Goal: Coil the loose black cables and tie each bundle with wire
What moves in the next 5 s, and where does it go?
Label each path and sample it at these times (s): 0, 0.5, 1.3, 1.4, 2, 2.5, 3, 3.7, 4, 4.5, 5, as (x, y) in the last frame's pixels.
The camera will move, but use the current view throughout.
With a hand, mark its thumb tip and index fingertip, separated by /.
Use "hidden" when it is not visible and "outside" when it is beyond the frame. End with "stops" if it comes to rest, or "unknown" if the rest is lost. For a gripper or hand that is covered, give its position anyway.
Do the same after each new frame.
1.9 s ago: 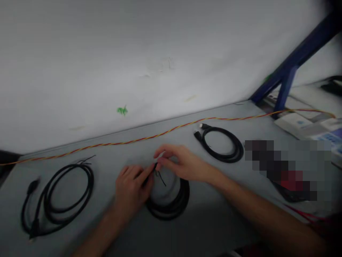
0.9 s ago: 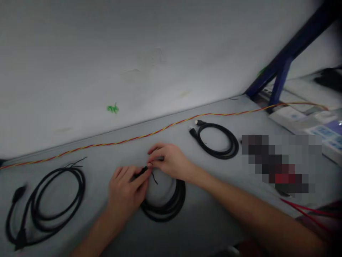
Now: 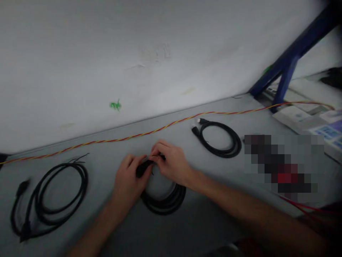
black twist tie: (151, 165) (148, 159) (143, 153) (142, 154) (147, 153) (146, 161) (151, 163) (152, 166) (152, 167) (150, 162) (153, 163)
left hand: (150, 165)/(148, 159) (145, 167)/(145, 162) (145, 166)/(143, 163) (145, 166)/(142, 163) (149, 166)/(138, 158) (147, 169)/(143, 167) (146, 171)/(152, 168) (146, 169)/(150, 167) (147, 170)/(151, 168) (146, 173)/(153, 172) (150, 170)/(154, 166)
right hand: (152, 156)/(153, 159) (147, 156)/(149, 159) (145, 160)/(142, 161) (145, 161)/(141, 161) (149, 156)/(145, 160) (149, 154)/(151, 165) (151, 154)/(150, 166) (155, 170)/(144, 162) (152, 171)/(145, 162) (150, 162)/(149, 167) (155, 167)/(146, 165)

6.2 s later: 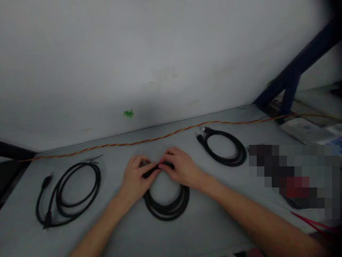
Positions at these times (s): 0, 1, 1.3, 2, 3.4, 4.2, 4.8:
black HDMI cable: (166, 191) (165, 171) (167, 173) (171, 180) (166, 188) (165, 190) (170, 197)
left hand: (159, 170)/(159, 165) (138, 170)/(140, 169) (143, 173)/(147, 170) (148, 179)/(157, 172) (152, 180)/(154, 165) (151, 183)/(155, 166) (160, 189)/(157, 165)
right hand: (161, 167)/(161, 166) (167, 188)/(168, 188) (170, 190)/(171, 191) (175, 204)/(164, 198) (176, 222)/(162, 205) (169, 190)/(155, 182) (170, 176)/(162, 174)

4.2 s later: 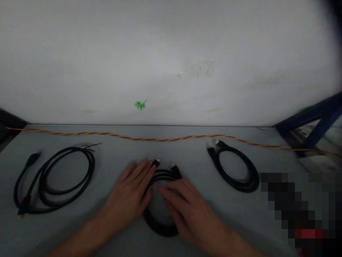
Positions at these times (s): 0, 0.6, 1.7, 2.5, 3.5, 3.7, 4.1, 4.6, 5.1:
black HDMI cable: (165, 200) (168, 209) (169, 211) (169, 210) (169, 209) (170, 209) (171, 210) (170, 210) (174, 207)
black twist tie: (93, 145) (93, 145) (93, 145) (95, 131) (160, 168) (162, 166) (166, 165) (165, 165) (167, 183)
left hand: (149, 187)/(158, 169) (158, 196)/(160, 169) (146, 196)/(150, 190) (109, 132)/(107, 132) (152, 185)/(153, 178) (153, 184)/(153, 183) (153, 186)/(155, 182) (161, 188)/(156, 176) (158, 183)/(162, 181)
right hand: (170, 202)/(156, 189) (171, 184)/(162, 179) (172, 187)/(158, 176) (167, 182)/(158, 174) (169, 180)/(161, 170) (169, 178)/(162, 168) (172, 177)/(165, 170) (172, 176)/(165, 169) (178, 191)/(174, 196)

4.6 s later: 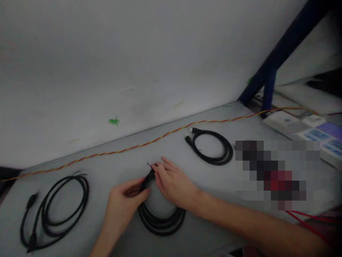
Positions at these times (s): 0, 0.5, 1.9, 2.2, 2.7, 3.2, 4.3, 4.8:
black twist tie: (151, 167) (154, 182) (145, 178) (144, 179) (144, 179) (144, 179) (146, 177) (147, 177)
left hand: (149, 189)/(145, 180) (146, 185)/(149, 182) (147, 186)/(151, 190) (147, 185)/(151, 188) (147, 185)/(150, 188) (147, 186)/(151, 188) (143, 175)/(145, 178) (145, 181)/(146, 179)
right hand: (157, 175)/(149, 171) (163, 186)/(161, 191) (149, 179)/(147, 176) (157, 186)/(153, 185) (160, 191)/(150, 184) (159, 190)/(148, 182) (158, 190)/(148, 180) (158, 190)/(149, 179)

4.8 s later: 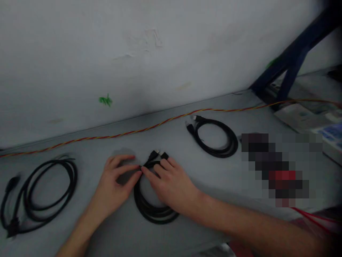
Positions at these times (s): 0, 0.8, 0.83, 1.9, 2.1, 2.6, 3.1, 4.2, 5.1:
black HDMI cable: (157, 191) (158, 192) (158, 192) (163, 210) (171, 223) (178, 197) (194, 146) (215, 137) (219, 136)
left hand: (138, 171)/(140, 168) (140, 177)/(146, 175) (140, 177)/(146, 174) (116, 214)/(121, 199) (126, 220)/(131, 207) (127, 224)/(132, 209) (127, 225)/(131, 211) (99, 241)/(113, 237) (62, 201)/(60, 191)
right hand: (153, 179)/(143, 168) (153, 177)/(144, 170) (153, 177)/(144, 170) (163, 254)/(166, 235) outside/(181, 254) (187, 235)/(183, 236) (204, 182)/(203, 184) (202, 168)/(193, 157) (140, 178)/(130, 169)

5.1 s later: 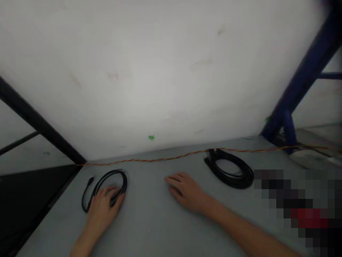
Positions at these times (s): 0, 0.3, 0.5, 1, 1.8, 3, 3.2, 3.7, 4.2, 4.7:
black HDMI cable: (107, 191) (121, 205) (126, 205) (123, 206) (159, 205) (195, 204) (196, 203) (188, 199) stops
black twist tie: hidden (122, 171) (122, 171) (121, 171) (130, 175) (151, 171) stops
left hand: (121, 193)/(119, 188) (139, 213)/(138, 210) (133, 202)/(131, 200) (121, 171)/(121, 172) (130, 178)/(129, 175) (180, 181)/(183, 178) (179, 179)/(182, 177) (169, 176)/(169, 173) (181, 185)/(185, 177) (179, 182)/(179, 179)
right hand: (171, 188)/(164, 180) (173, 186)/(167, 184) (173, 187)/(167, 185) (173, 188)/(167, 184) (176, 231)/(174, 228) (193, 173)/(183, 167) (191, 174)/(187, 170) (195, 176)/(192, 170) (193, 175)/(193, 176) (199, 181)/(194, 176)

